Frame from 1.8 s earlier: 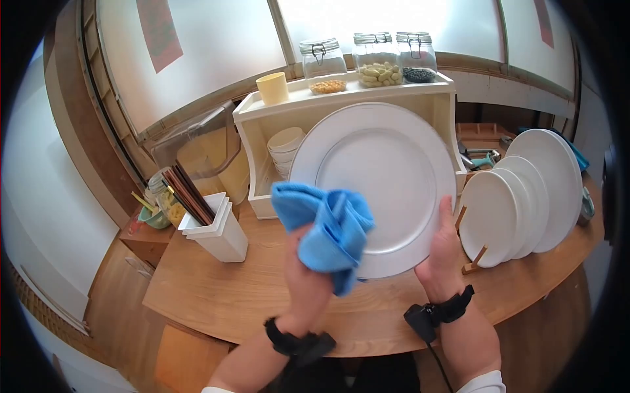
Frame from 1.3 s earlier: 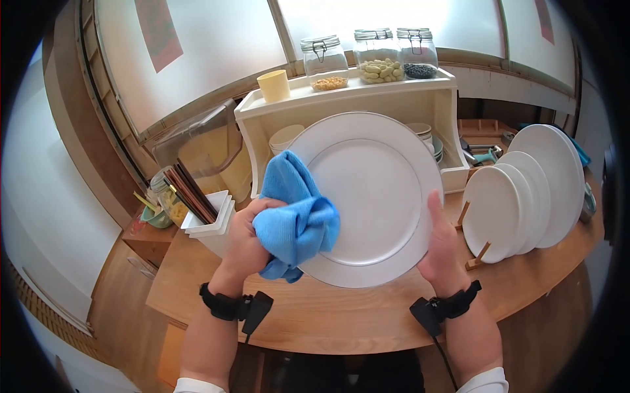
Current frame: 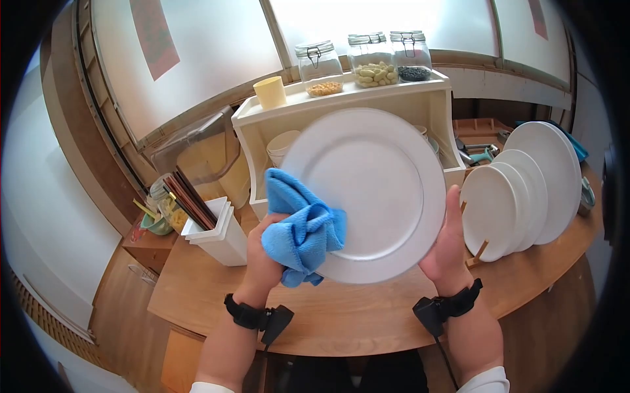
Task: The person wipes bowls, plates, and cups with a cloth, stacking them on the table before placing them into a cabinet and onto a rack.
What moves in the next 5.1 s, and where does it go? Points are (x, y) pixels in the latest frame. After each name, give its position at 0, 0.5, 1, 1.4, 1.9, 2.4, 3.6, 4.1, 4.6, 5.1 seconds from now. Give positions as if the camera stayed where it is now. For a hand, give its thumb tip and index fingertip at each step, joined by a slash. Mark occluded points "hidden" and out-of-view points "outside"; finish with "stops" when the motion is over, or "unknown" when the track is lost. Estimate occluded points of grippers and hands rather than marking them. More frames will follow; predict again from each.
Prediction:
blue cloth: (300, 228) (328, 233) (296, 233) (344, 240) (269, 219) hidden (292, 250) (301, 250) (304, 250) (309, 252)
large white plate with silver rings: (361, 196) (371, 193) (365, 223) (388, 188) (376, 204) (322, 249) (591, 101) (559, 150) (539, 179) (531, 181)
left hand: (292, 227)/(297, 216) (338, 259)/(318, 228) (291, 242)/(291, 235) (340, 274)/(332, 237) (274, 229)/(281, 213) (295, 259)/(303, 247) (266, 227)/(295, 211) (280, 229)/(311, 213) (283, 233)/(313, 215) (288, 236)/(318, 217)
right hand: (451, 187)/(413, 177) (442, 198)/(415, 188) (447, 187)/(410, 185) (470, 185)/(443, 172) (452, 193)/(422, 183) (384, 225)/(374, 219) unknown

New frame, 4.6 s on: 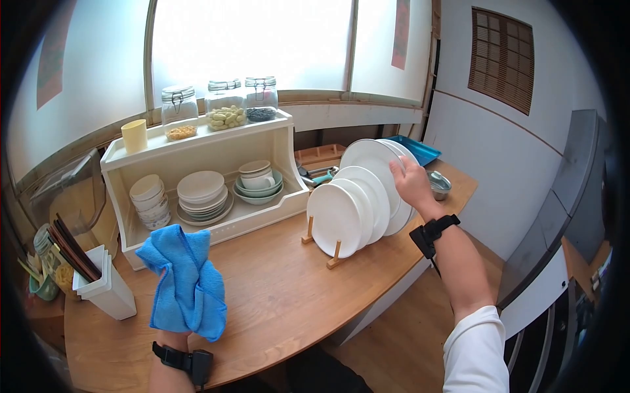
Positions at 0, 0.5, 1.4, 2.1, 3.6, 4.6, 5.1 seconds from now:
blue cloth: (185, 282) (189, 283) (193, 282) (195, 282) (181, 273) (230, 305) (258, 309)
large plain white plate: (385, 181) (385, 181) (385, 181) (381, 182) (318, 204) (206, 228) (215, 220)
left hand: (164, 269)/(184, 249) (169, 270)/(188, 251) (174, 271)/(194, 252) (179, 272)/(195, 254) (164, 270)/(180, 252) (244, 340)/(245, 306) (252, 328)/(251, 295)
right hand: (394, 162)/(397, 158) (386, 165)/(393, 169) (404, 157)/(409, 156) (406, 173)/(408, 177) (393, 168)/(377, 169) (280, 206)/(259, 211) (286, 204)/(269, 204)

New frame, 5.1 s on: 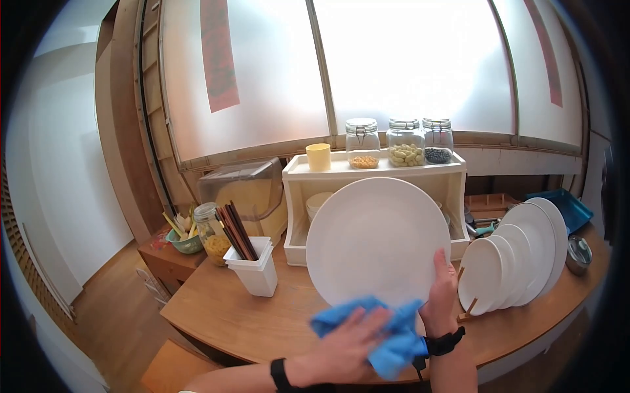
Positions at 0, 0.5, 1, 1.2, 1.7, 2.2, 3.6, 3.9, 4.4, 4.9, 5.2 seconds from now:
blue cloth: (379, 332) (364, 243) (333, 235) (369, 306) (314, 278) (319, 288) (322, 278) (336, 296) (319, 290) (309, 278) (322, 282)
large plain white plate: (378, 248) (378, 259) (373, 261) (378, 257) (380, 258) (362, 243) (378, 273) (379, 253) (375, 288) (367, 260) (371, 291)
left hand: (365, 344)/(380, 318) (372, 270)/(380, 237) (342, 261)/(348, 230) (369, 328)/(388, 308) (315, 295)/(317, 279) (329, 284)/(334, 268) (327, 276)/(332, 261) (342, 293)/(343, 278) (322, 288)/(334, 276) (312, 277)/(322, 265) (319, 280)/(332, 272)
right hand: (441, 251)/(428, 247) (442, 259)/(425, 256) (441, 257)/(422, 254) (441, 258)/(423, 254) (446, 257)/(429, 253) (423, 266)/(401, 259) (441, 253)/(418, 251) (444, 258)/(422, 250) (434, 258)/(417, 255) (441, 263)/(422, 254) (439, 259)/(417, 258)

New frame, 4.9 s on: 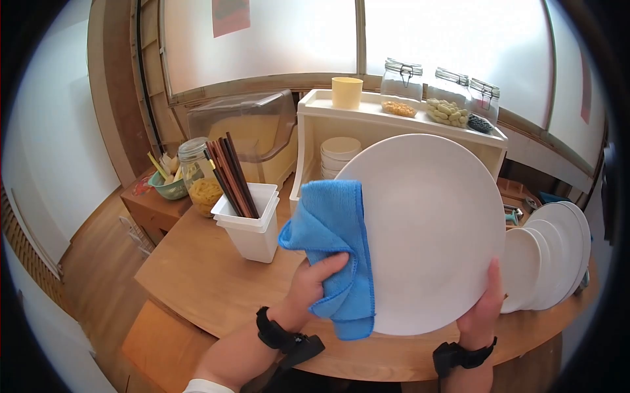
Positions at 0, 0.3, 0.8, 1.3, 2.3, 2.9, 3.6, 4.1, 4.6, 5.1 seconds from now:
blue cloth: (335, 253) (352, 259) (357, 271) (343, 259) (327, 237) (456, 230) (416, 208) (397, 304) (361, 240) (387, 322)
large plain white plate: (413, 235) (411, 276) (421, 226) (422, 264) (432, 248) (451, 239) (464, 232) (472, 212) (451, 232) (447, 209)
left hand: (344, 254)/(353, 235) (351, 258)/(363, 245) (376, 277)/(378, 257) (351, 258)/(368, 243) (349, 257)/(343, 229) (436, 242)/(459, 199) (392, 239)/(407, 209) (407, 295)/(401, 273) (371, 233)/(366, 203) (397, 326)/(393, 304)
right hand: (502, 255)/(478, 238) (497, 248)/(470, 241) (509, 251)/(488, 232) (500, 249)/(474, 239) (496, 255)/(471, 241) (504, 255)/(482, 238) (517, 251)/(495, 231) (519, 255)/(497, 232) (508, 248)/(489, 230) (512, 250)/(484, 227)

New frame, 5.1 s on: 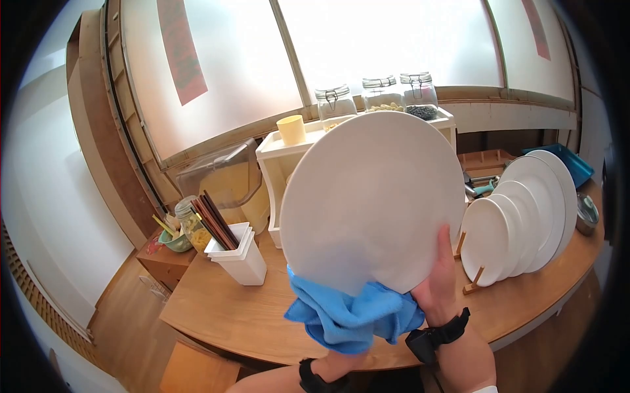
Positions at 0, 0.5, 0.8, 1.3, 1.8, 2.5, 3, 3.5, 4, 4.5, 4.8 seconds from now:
blue cloth: (349, 312) (294, 269) (295, 275) (315, 276) (317, 277) (316, 276) (318, 278) (319, 282) stops
large plain white plate: (372, 206) (359, 233) (386, 206) hidden (594, 142) (553, 189) (543, 204) (541, 207) stops
left hand: (361, 315)/(352, 297) (301, 272)/(297, 252) (294, 279)/(295, 256) (320, 286)/(317, 265) (323, 281)/(317, 263) (322, 282)/(313, 265) (324, 289)/(314, 265) (327, 292)/(321, 266) (327, 288)/(328, 275) (330, 293)/(331, 278) (330, 293)/(332, 276)
right hand: (447, 225)/(415, 211) (429, 239)/(409, 232) (459, 236)/(447, 222) unknown

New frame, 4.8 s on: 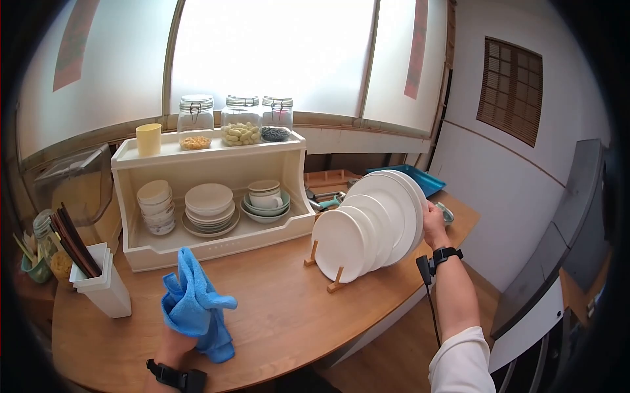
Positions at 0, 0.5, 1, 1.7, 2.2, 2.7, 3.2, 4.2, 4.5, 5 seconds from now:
blue cloth: (197, 305) (199, 306) (169, 288) (239, 296) (214, 297) (177, 306) (178, 320) (174, 363) (196, 343) (225, 349)
white wide-rimmed plate: (399, 208) (425, 184) (411, 163) (222, 289) (251, 282) (277, 270) (261, 292) (240, 316) (239, 312) (258, 306)
left hand: (207, 312)/(204, 294) (208, 312)/(204, 295) (181, 293)/(167, 276) (255, 330)/(248, 279) (225, 332)/(225, 287) (213, 336)/(177, 276) (198, 338)/(181, 314) (193, 369)/(177, 345) (227, 363)/(207, 335) (252, 369)/(239, 341)
right hand: (418, 200)/(413, 200) (452, 179)/(448, 178) (478, 181)/(470, 169) (285, 266)/(270, 260) (321, 264)/(306, 253) (368, 269)/(339, 255) (328, 329)/(315, 306) (343, 292)/(300, 286) (329, 304)/(297, 296) (354, 308)/(320, 299)

